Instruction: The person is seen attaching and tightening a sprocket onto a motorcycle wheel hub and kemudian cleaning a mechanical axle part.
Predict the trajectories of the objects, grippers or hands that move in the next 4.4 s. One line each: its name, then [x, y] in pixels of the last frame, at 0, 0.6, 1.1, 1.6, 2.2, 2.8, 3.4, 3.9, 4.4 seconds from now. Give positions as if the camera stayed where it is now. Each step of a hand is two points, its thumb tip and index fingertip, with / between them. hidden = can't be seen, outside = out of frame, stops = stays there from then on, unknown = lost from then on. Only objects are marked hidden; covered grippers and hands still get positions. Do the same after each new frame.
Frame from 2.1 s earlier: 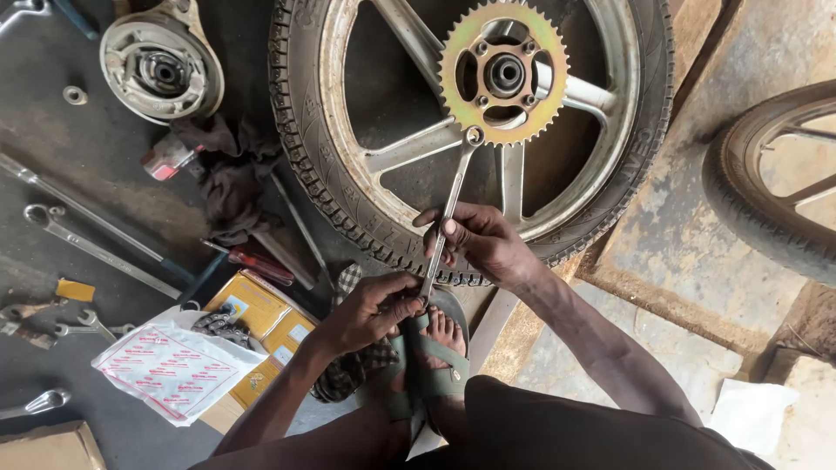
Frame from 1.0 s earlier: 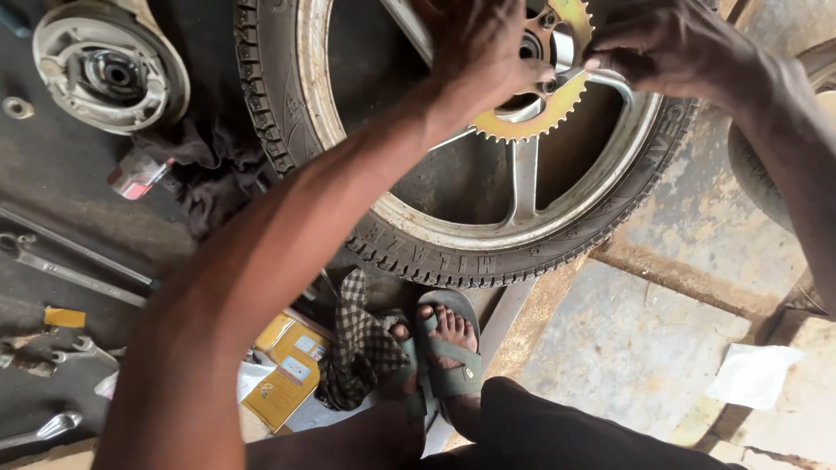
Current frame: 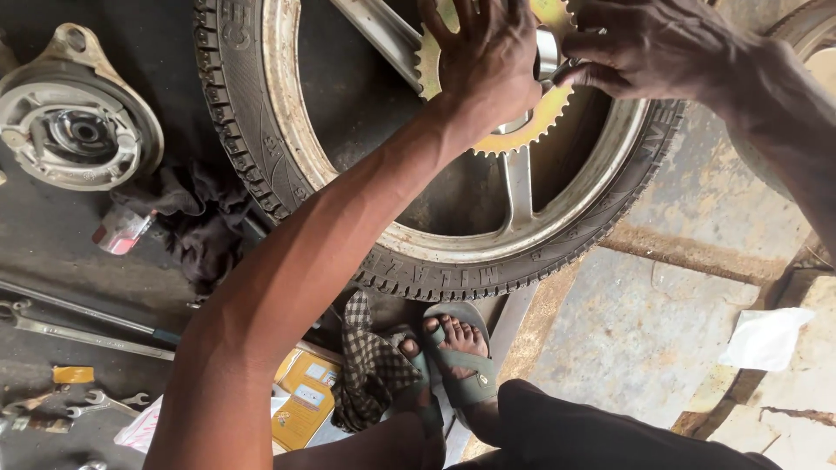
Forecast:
silver double-ended ring spanner: [640, 33] [635, 112] [629, 44] [624, 122] [617, 71] [626, 122] [610, 158] [625, 45] [620, 75]
right hand: [576, 74]/[565, 68] [583, 101]/[588, 101] [583, 60]/[586, 51] [555, 100]/[581, 129] [557, 105]/[550, 102] [557, 116]/[567, 123] [555, 134]/[574, 167] [566, 98]/[583, 78] [574, 94]/[604, 98]

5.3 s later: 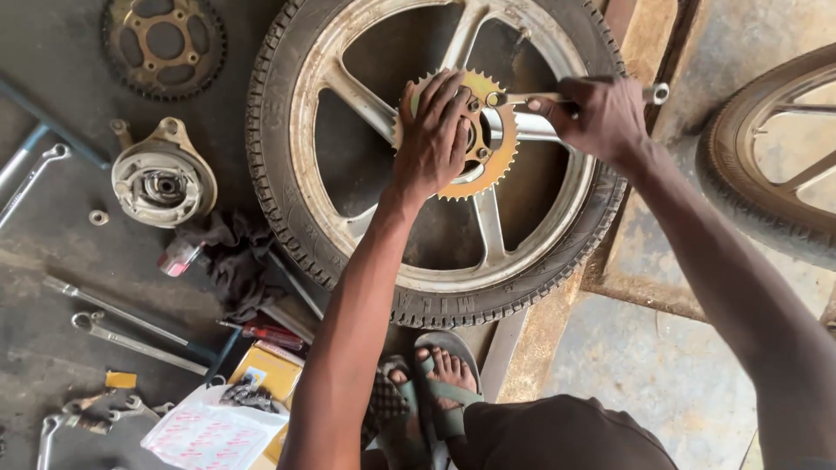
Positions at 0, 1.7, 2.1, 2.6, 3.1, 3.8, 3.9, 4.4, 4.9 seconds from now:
silver double-ended ring spanner: [577, 97] [508, 44] [525, 59] [562, 118] [532, 64] [531, 47] [524, 37] [548, 40] [551, 42]
left hand: [466, 121]/[467, 90] [473, 129]/[471, 102] [472, 133]/[472, 107] [470, 132]/[475, 104] [473, 134]/[473, 105] [473, 131]/[477, 99] [471, 123]/[471, 92] [468, 104]/[471, 75] [473, 106]/[476, 78]
right hand: [539, 107]/[559, 115] [518, 26]/[535, 27] [509, 79]/[505, 66] [509, 106]/[523, 121] [517, 89]/[516, 76] [515, 75]/[524, 62] [509, 68]/[520, 50] [518, 77]/[522, 65] [528, 75]/[520, 72]

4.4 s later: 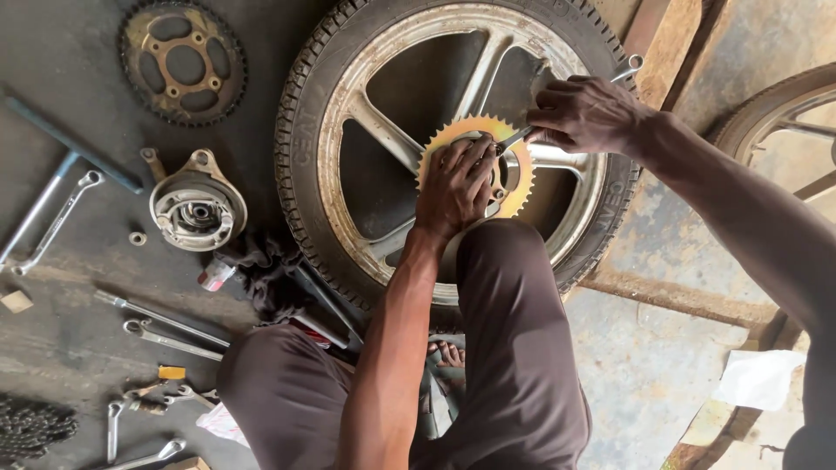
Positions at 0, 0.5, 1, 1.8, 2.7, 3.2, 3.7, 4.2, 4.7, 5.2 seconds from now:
silver double-ended ring spanner: [567, 107] [570, 109] [571, 178] [498, 97] [526, 158] [529, 169] [493, 105] [517, 164] [517, 118] [523, 123]
left hand: [486, 175]/[492, 148] [490, 177]/[496, 150] [487, 173]/[495, 149] [456, 168]/[421, 153] [442, 167]/[440, 163] [442, 167]/[441, 162] [440, 165]/[435, 159] [439, 163]/[435, 153] [446, 161]/[439, 162] [443, 164]/[439, 161]
right hand: [534, 137]/[540, 125] [544, 137]/[536, 131] [530, 161]/[540, 176] [473, 145]/[483, 111] [511, 152]/[516, 150] [512, 173]/[538, 176] [492, 119]/[500, 98] [510, 157]/[519, 163] [515, 124]/[522, 111] unknown

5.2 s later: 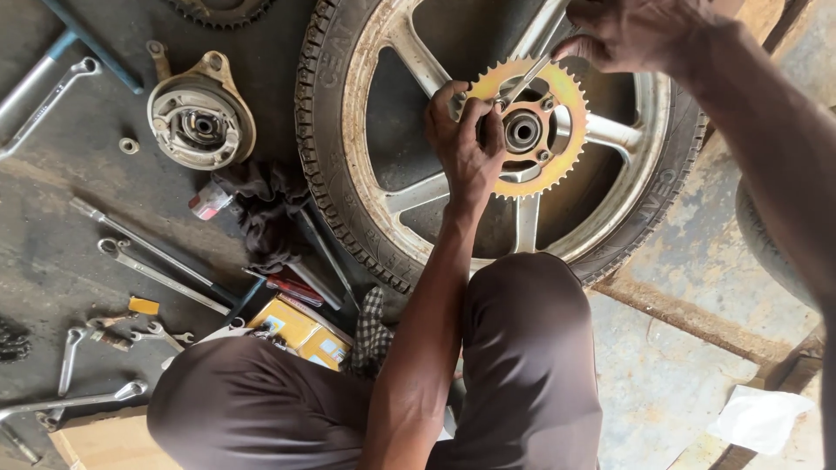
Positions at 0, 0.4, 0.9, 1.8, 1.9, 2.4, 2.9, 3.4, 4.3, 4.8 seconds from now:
silver double-ended ring spanner: [586, 85] [590, 91] [638, 110] [550, 215] [544, 226] [549, 212] [596, 96] [601, 121] [565, 215] [590, 89]
left hand: [496, 113]/[494, 108] [490, 105]/[489, 97] [498, 125]/[501, 111] [506, 137]/[501, 130] [508, 140]/[504, 133] [510, 150]/[505, 142] [515, 145]/[504, 145] [510, 148]/[497, 151] [509, 154]/[509, 149] [504, 149]/[491, 149]

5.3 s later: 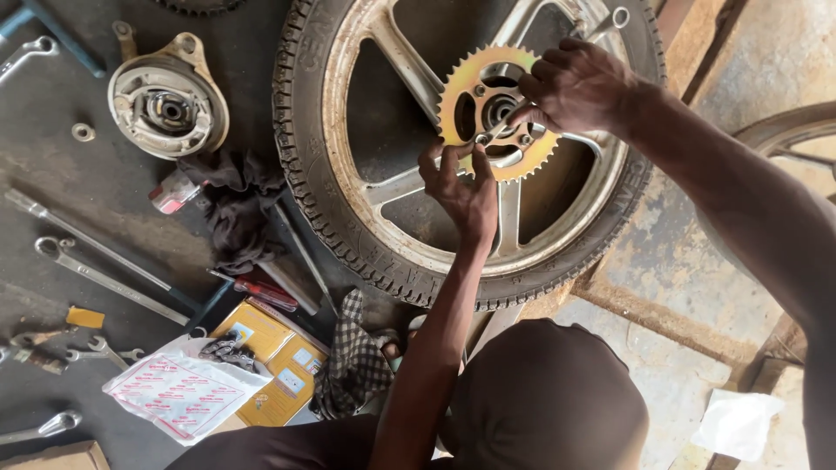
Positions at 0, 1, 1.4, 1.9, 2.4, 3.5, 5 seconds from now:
silver double-ended ring spanner: [551, 78] [569, 127] [551, 132] [548, 136] [558, 146] [562, 158] [581, 137]
left hand: [479, 146]/[472, 154] [485, 144]/[477, 143] [545, 166]/[535, 130] [582, 147]/[557, 127] [583, 155]/[568, 143] [564, 168]/[564, 157] [554, 158]/[582, 131]
right hand: [514, 116]/[545, 89] [516, 135]/[548, 114] [540, 139]/[545, 121] [551, 131]/[556, 125] [545, 149]/[560, 142] [564, 169]/[564, 159] [582, 136]/[587, 152]

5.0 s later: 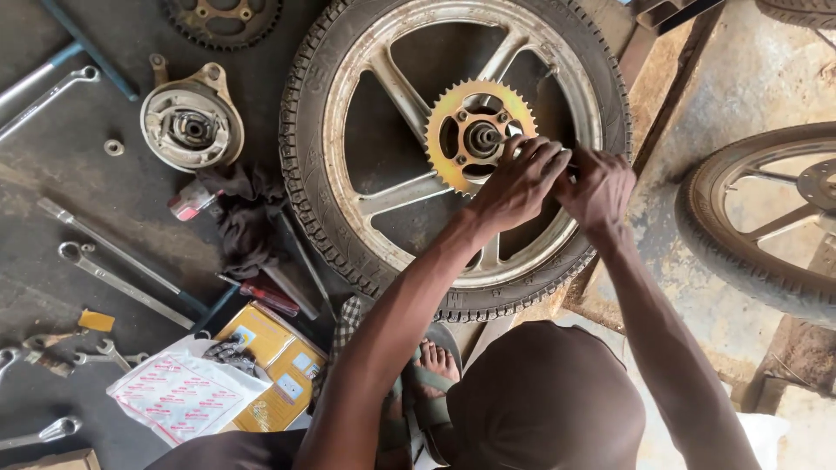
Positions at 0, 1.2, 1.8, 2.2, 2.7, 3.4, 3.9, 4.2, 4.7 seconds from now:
silver double-ended ring spanner: [564, 159] [590, 103] [587, 117] [584, 123] [583, 121] [587, 121] [586, 123] [596, 102] [538, 110]
left hand: [542, 179]/[564, 154] [521, 128]/[464, 72] [561, 128]/[556, 73] [582, 144]/[580, 110] [578, 131]/[566, 127] [586, 123]/[562, 119] [587, 70]/[576, 68] [486, 87]/[466, 44] [470, 130]/[430, 109]
right hand: [566, 158]/[572, 173] [579, 113]/[610, 117] [576, 112]/[589, 121] [583, 114]/[596, 118] [579, 109]/[597, 125] [586, 119]/[595, 131] [572, 119]/[593, 136] [577, 100]/[601, 117] [520, 115]/[543, 116]

